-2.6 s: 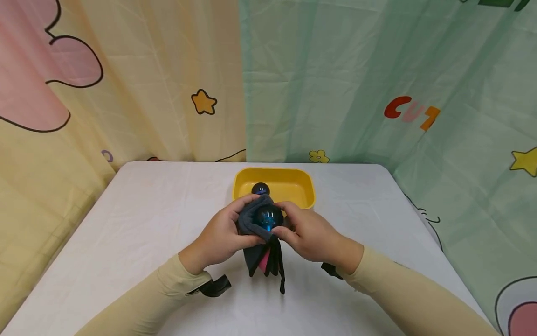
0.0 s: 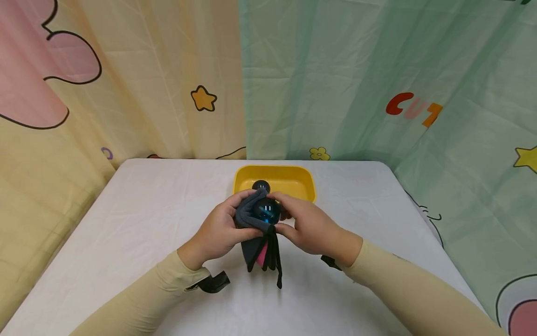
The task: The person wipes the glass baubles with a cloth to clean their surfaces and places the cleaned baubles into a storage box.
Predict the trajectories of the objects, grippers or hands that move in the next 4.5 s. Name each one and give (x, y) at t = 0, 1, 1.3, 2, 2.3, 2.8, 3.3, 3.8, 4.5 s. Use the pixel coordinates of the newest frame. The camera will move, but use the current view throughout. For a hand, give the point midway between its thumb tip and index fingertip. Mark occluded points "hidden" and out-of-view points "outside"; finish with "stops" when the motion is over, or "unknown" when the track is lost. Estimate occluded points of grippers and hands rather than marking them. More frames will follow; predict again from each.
dark gray cloth: (253, 228) (242, 223) (243, 223) (246, 225) stops
green glass bauble: (268, 212) (284, 175) (279, 171) (277, 180) stops
left hand: (260, 213) (240, 212) (242, 213) (245, 215) stops
right hand: (266, 215) (284, 174) (279, 170) (276, 180) (275, 181) (279, 183) (309, 197) (349, 254) (354, 260)

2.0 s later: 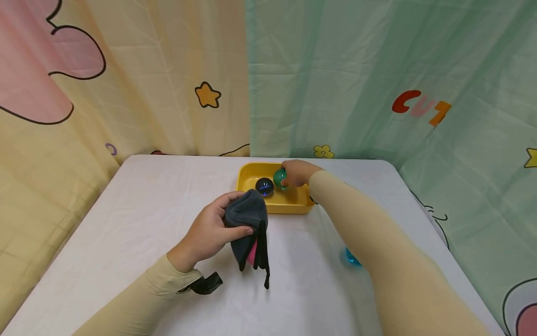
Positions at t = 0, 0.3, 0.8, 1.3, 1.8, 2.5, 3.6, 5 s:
dark gray cloth: (249, 223) (249, 225) (252, 224) (253, 224) (252, 224) (253, 225) (260, 229) (258, 236)
light blue glass bauble: (352, 257) (352, 257) (352, 257) (352, 257) (352, 257) (362, 253) (299, 227) (278, 219)
left hand: (249, 213) (249, 214) (251, 213) (252, 213) (251, 213) (251, 215) (263, 219) (268, 219)
right hand: (279, 179) (279, 179) (283, 181) (313, 196) (353, 254) (358, 260) (288, 231) (274, 220)

